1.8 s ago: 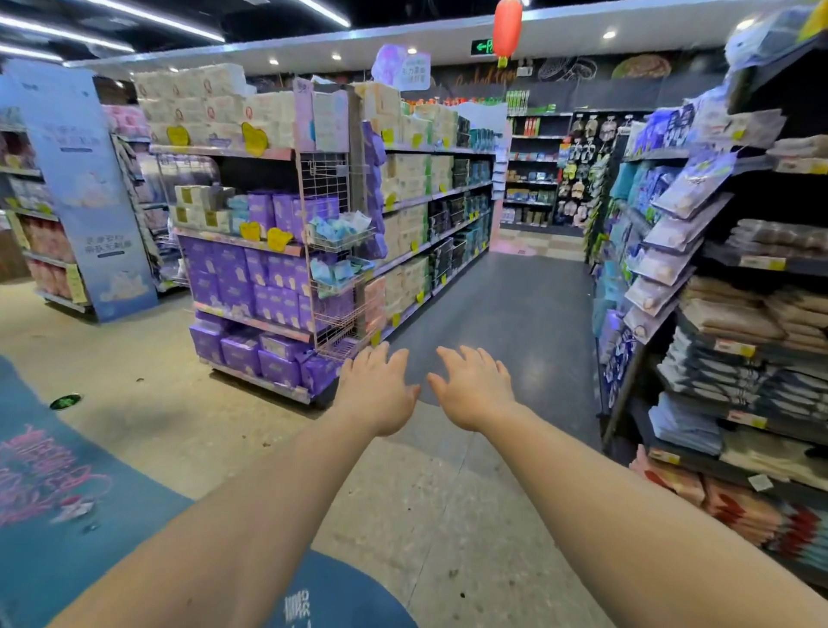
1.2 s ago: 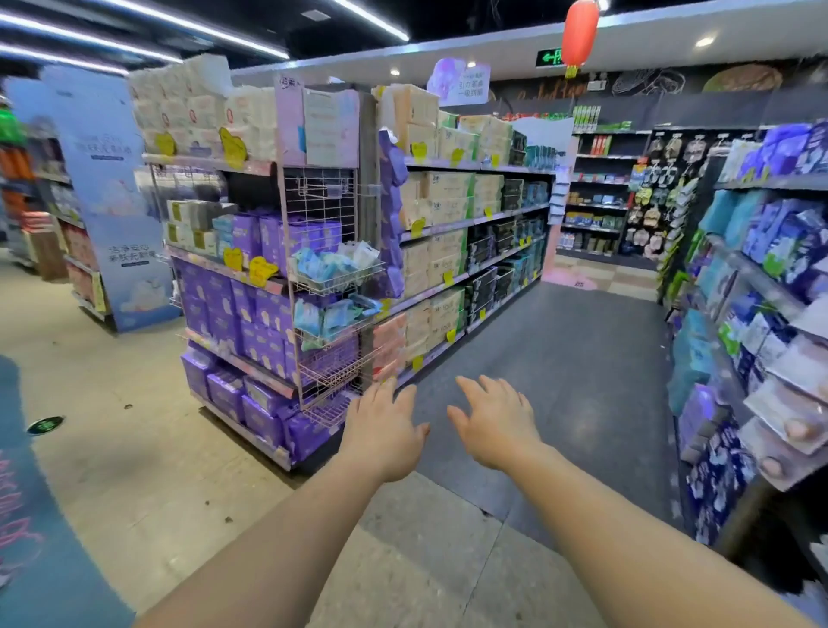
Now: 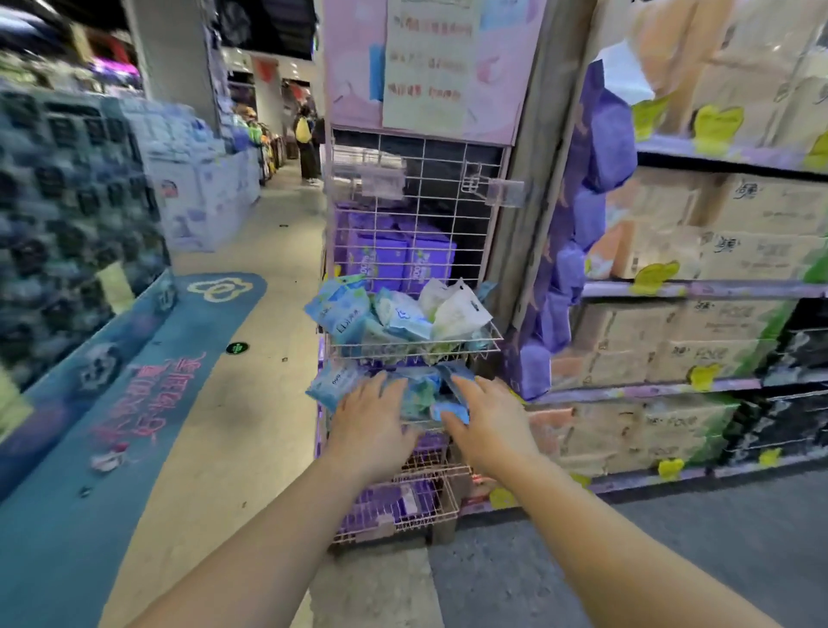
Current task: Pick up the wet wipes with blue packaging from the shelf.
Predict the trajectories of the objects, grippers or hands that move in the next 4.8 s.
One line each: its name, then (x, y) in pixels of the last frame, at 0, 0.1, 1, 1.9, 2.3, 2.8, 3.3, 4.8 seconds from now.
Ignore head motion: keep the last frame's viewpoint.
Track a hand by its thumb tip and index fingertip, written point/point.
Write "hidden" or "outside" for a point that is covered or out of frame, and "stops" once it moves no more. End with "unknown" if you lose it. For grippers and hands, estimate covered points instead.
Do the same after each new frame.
blue wet wipes pack: (404, 316) (404, 316) (404, 316) (405, 312) (404, 301) (427, 313) (446, 407) (484, 409)
left hand: (420, 419)/(402, 370) (420, 401)/(401, 358) (409, 325)/(388, 304) (352, 294)/(344, 290) (414, 293)/(405, 282) (420, 295)/(415, 283) (438, 405)/(434, 400) (487, 397)/(468, 394)
right hand: (443, 408)/(456, 372) (440, 392)/(451, 358) (411, 329)/(411, 295) (412, 317)/(414, 283) (406, 306)/(405, 287) (438, 282)/(422, 286) (453, 394)/(451, 395) (493, 404)/(485, 400)

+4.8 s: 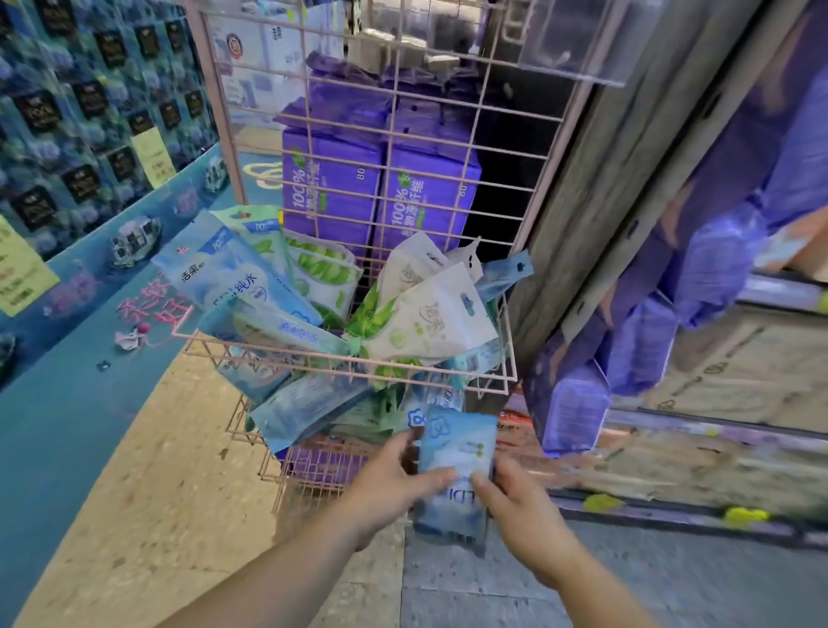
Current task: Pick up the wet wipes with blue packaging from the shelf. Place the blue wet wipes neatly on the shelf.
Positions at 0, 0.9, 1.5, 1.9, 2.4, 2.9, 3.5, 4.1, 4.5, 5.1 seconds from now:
blue wet wipes pack: (455, 477) (289, 454) (340, 467) (336, 468) (323, 469) (310, 485) (274, 473) (330, 406) (372, 329) (282, 287)
blue wet wipes pack: (430, 399) (430, 414) (435, 419) (433, 422) (398, 491) (368, 466) (370, 501) (379, 495) hidden hidden
left hand: (457, 471)/(437, 443) (292, 453)/(300, 418) (341, 460)/(345, 441) (340, 457)/(342, 437) (330, 462)/(340, 439) (318, 454)/(324, 443) (259, 485)/(311, 424) (312, 374)/(360, 355) (348, 216)/(307, 147) (305, 314)/(315, 290)
right hand: (470, 476)/(460, 464) (452, 478)/(430, 448) (449, 458)/(447, 461) (446, 446)/(444, 457) (426, 429)/(419, 442) (342, 450)/(338, 451) (372, 460)/(357, 455) (383, 333)/(338, 381) (356, 343)/(357, 317) (415, 300)/(455, 281)

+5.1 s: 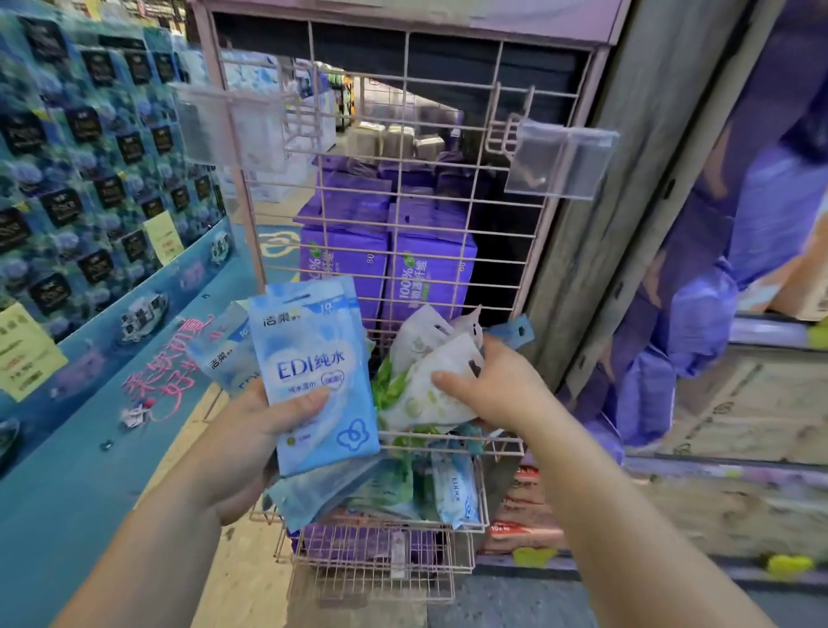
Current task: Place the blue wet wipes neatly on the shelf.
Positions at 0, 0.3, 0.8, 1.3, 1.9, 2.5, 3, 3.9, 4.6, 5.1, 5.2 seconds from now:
blue wet wipes pack: (313, 375) (260, 399) (312, 353) (296, 376) (365, 396) (329, 346) (363, 388) (114, 435) (86, 439) (58, 425) (76, 398)
blue wet wipes pack: (512, 333) (512, 333) (480, 359) (503, 307) (437, 372) (453, 410) (422, 376) hidden hidden hidden hidden
blue wet wipes pack: (225, 350) (225, 350) (225, 350) (225, 350) (225, 350) (225, 350) (225, 350) (225, 350) (211, 349) (227, 292) (232, 272)
green wet wipes pack: hidden hidden (472, 406) (472, 406) (472, 406) (472, 406) (472, 406) (408, 324) (359, 374) stops
white wet wipes pack: (433, 385) (359, 355) (404, 323) stops
left hand: (338, 403)/(340, 372) (279, 446)/(297, 385) (329, 367)/(326, 351) (312, 396)/(342, 369) (369, 410)/(415, 390) (327, 345)/(365, 329) (346, 413)/(392, 383) (112, 462)/(192, 408) (95, 439)/(167, 408) (82, 447)/(166, 403) (101, 419)/(190, 374)
right hand: (429, 372)/(463, 348) (351, 346)/(377, 318) (476, 367)/(505, 330) (534, 314)/(524, 302) (400, 312)/(389, 304) (442, 351)/(444, 368) (496, 288)/(472, 304) (445, 307)/(434, 285) (252, 361)/(275, 335) (284, 281)/(306, 299) (285, 258)/(310, 280)

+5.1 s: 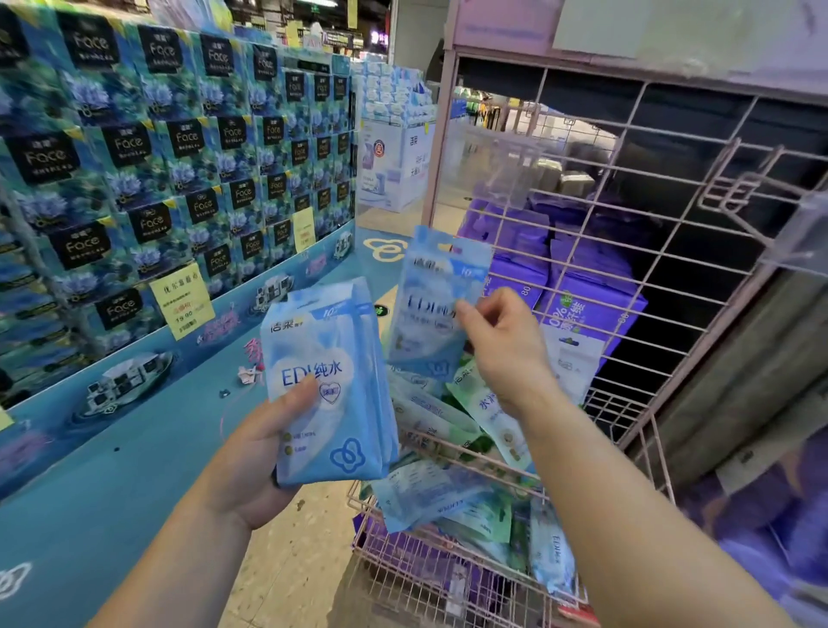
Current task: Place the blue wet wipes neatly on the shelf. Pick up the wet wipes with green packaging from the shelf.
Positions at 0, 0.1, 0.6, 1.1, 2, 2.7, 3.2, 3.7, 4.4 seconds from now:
blue wet wipes pack: (321, 392) (352, 376) (554, 401) (637, 409) (627, 448) (629, 435) stops
blue wet wipes pack: (435, 304) (462, 290) (772, 401) hidden hidden hidden hidden hidden hidden
green wet wipes pack: (492, 412) (492, 412) (492, 412) (492, 412) (492, 412) (499, 405) (541, 365) (523, 360) (504, 370)
green wet wipes pack: (430, 414) (430, 414) (430, 414) (430, 414) (430, 414) (414, 414) (429, 347) (464, 357) hidden
green wet wipes pack: (434, 344) (434, 344) (434, 344) (434, 344) (434, 344) (434, 344) (434, 344) (434, 344) (414, 371)
left hand: (310, 411)/(349, 386) (340, 394)/(380, 367) (572, 389)/(586, 389) (648, 438)/(634, 375) (637, 430)/(623, 387) (389, 434)/(371, 374) (413, 322)/(406, 322) (455, 374)/(460, 360) (409, 365)/(398, 351)
right hand: (454, 298)/(472, 319) (468, 279)/(486, 304) (640, 357)/(586, 365) (635, 441)/(671, 372) (616, 445)/(634, 413) (497, 425)/(524, 391) (532, 354)/(544, 349) (522, 347)/(510, 340) (497, 380)/(511, 362)

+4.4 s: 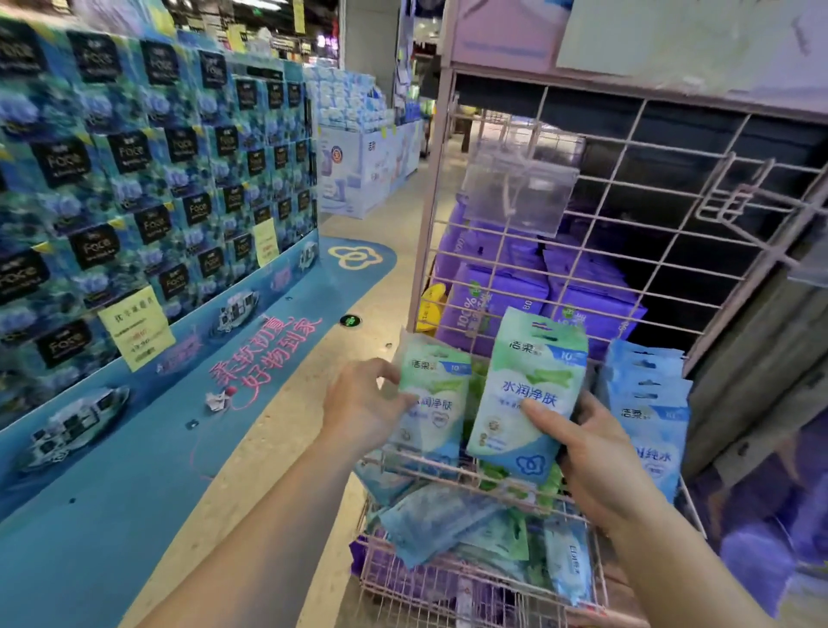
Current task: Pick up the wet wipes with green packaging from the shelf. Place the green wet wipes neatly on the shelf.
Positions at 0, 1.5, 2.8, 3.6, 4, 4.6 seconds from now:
green wet wipes pack: (528, 395) (366, 343) (438, 370) (493, 314) stops
white wet wipes pack: hidden (553, 382) (617, 398) (396, 392) (428, 408) (457, 402)
white wet wipes pack: hidden hidden (526, 412) (545, 430) (514, 418) (532, 403)
left hand: (419, 392)/(405, 378) (374, 339)/(375, 326) (452, 375)/(411, 337) (408, 382)/(421, 382) (434, 403)/(447, 389) (472, 390)/(482, 382)
right hand: (522, 405)/(528, 382) (475, 405)/(481, 370) (601, 419)/(590, 389) (554, 443)/(591, 420) (525, 441)/(545, 433) (543, 396)/(548, 391)

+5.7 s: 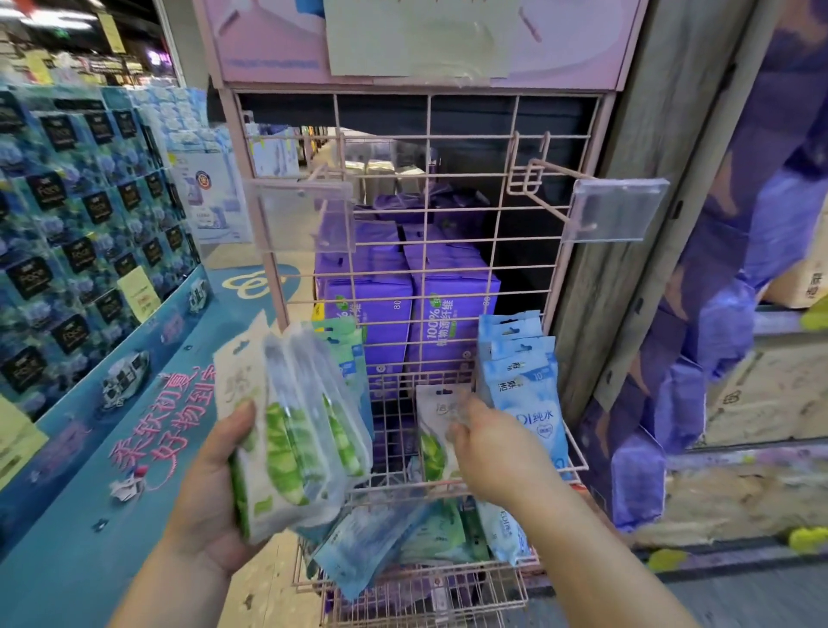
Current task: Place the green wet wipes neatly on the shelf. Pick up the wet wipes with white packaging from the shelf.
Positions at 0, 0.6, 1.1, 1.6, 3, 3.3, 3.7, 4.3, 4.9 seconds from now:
green wet wipes pack: (344, 356) (344, 356) (344, 356) (344, 356) (344, 356) (344, 356) (344, 356) (303, 423) (296, 420)
white wet wipes pack: (269, 434) (242, 450) (324, 427) (430, 424) (432, 406) (437, 410) stops
white wet wipes pack: (336, 408) (301, 432) hidden hidden hidden hidden hidden hidden hidden
white wet wipes pack: (441, 430) (430, 433) (407, 388) hidden hidden hidden hidden hidden hidden
left hand: (260, 420)/(294, 393) (242, 431)/(266, 417) (328, 447)/(367, 405) (442, 437)/(410, 377) (426, 449)/(429, 373) (437, 451)/(421, 373) (440, 454)/(423, 393) (335, 431)/(332, 399) (331, 425)/(337, 408)
right hand: (454, 420)/(463, 408) (424, 444)/(453, 416) (402, 390)/(404, 368) (442, 438)/(437, 371) (436, 423)/(424, 371) (436, 419)/(426, 372) (436, 422)/(425, 374) (339, 424)/(358, 385) (325, 424)/(339, 400)

